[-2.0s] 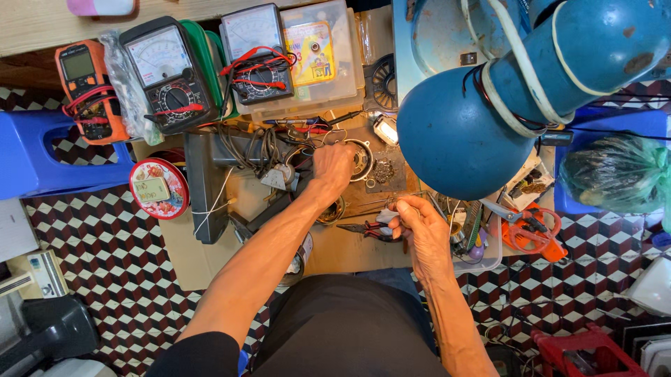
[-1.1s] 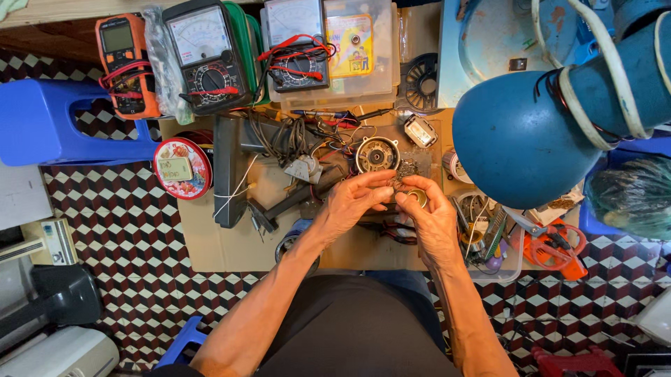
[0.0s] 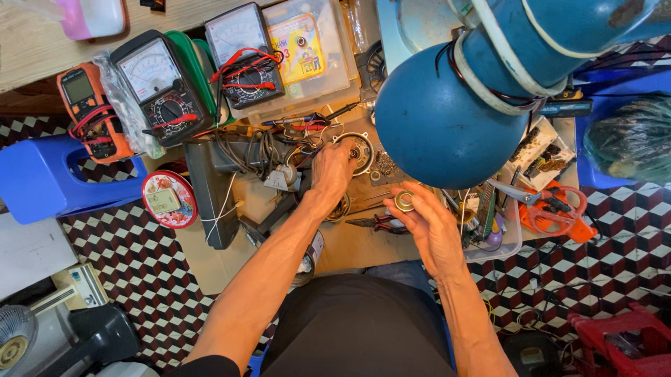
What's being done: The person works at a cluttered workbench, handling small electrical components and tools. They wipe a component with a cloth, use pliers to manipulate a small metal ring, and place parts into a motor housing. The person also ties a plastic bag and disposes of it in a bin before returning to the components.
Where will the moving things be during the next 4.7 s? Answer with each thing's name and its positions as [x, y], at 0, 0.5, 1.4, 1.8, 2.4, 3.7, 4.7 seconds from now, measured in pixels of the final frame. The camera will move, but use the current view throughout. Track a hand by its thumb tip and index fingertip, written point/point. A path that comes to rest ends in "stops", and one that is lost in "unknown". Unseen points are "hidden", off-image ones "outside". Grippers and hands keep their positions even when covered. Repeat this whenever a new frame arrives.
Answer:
small metal coil spring: [354, 153] [353, 153] [342, 155] [340, 155] [360, 184] [364, 201] [389, 204]
small white cloth: hidden hidden hidden hidden [388, 212] hidden [413, 197]
left hand: [354, 162]/[351, 145] [354, 163]/[350, 146] [344, 164]/[340, 147] [337, 163]/[331, 147] [356, 193]/[354, 176] [362, 209]/[361, 193] [384, 212]/[383, 196]
right hand: [417, 198]/[403, 184] [418, 198]/[402, 185] [416, 199]/[402, 188] [420, 196]/[405, 186] [416, 196]/[402, 184] [411, 202]/[398, 191] [396, 208]/[393, 201]

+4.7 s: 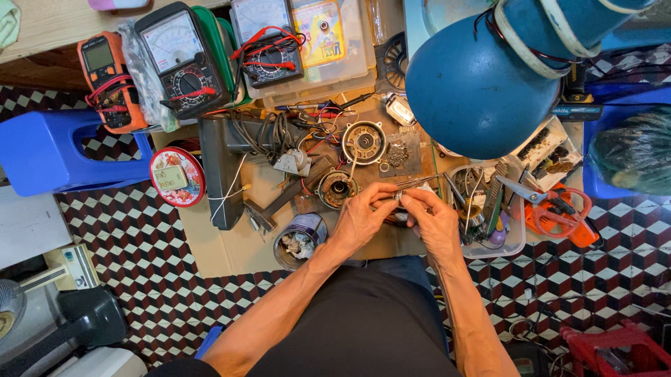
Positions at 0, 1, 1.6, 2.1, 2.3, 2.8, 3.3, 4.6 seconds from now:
round brass bearing cap: hidden [449, 210] [446, 207] [424, 202] [422, 202] [418, 201] [414, 199] [397, 190]
small metal coil spring: [398, 196] [423, 187] [422, 185] [401, 183] [400, 182] [397, 180] [395, 179] hidden
thin metal ring washer: [384, 168] [383, 162] [398, 180] [397, 183] [396, 182] [394, 180] hidden hidden
small white cloth: [423, 191] [411, 194] [412, 197] [409, 200] [408, 199] [407, 197] [402, 194] hidden
left hand: [394, 203]/[393, 188] [389, 165]/[377, 161] [398, 182]/[392, 177] [386, 183]/[397, 177] [386, 182]/[397, 176] [385, 183]/[395, 174] [384, 182]/[392, 174] [390, 195]/[385, 186]
right hand: [405, 200]/[403, 194] [427, 195]/[432, 187] [423, 193]/[429, 184] [402, 192]/[409, 178] [401, 192]/[409, 178] [397, 191]/[405, 178] [391, 188]/[398, 177] [413, 190]/[403, 177]

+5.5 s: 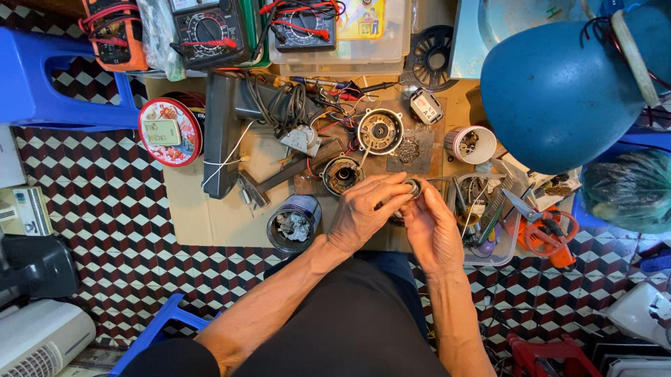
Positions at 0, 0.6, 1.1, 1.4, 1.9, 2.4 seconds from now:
round brass bearing cap: [413, 187] [410, 189] [404, 185] [397, 180] [394, 178] [384, 175]
left hand: [403, 201]/[407, 186] [400, 194]/[402, 185] [393, 197]/[395, 178] [396, 200]/[390, 174] [384, 194]/[390, 181] [378, 184]/[380, 170]
right hand: [432, 190]/[420, 178] [420, 195]/[415, 182] [413, 190]/[414, 182] [405, 185]/[409, 177] [398, 193]/[402, 179] [391, 186]/[390, 173]

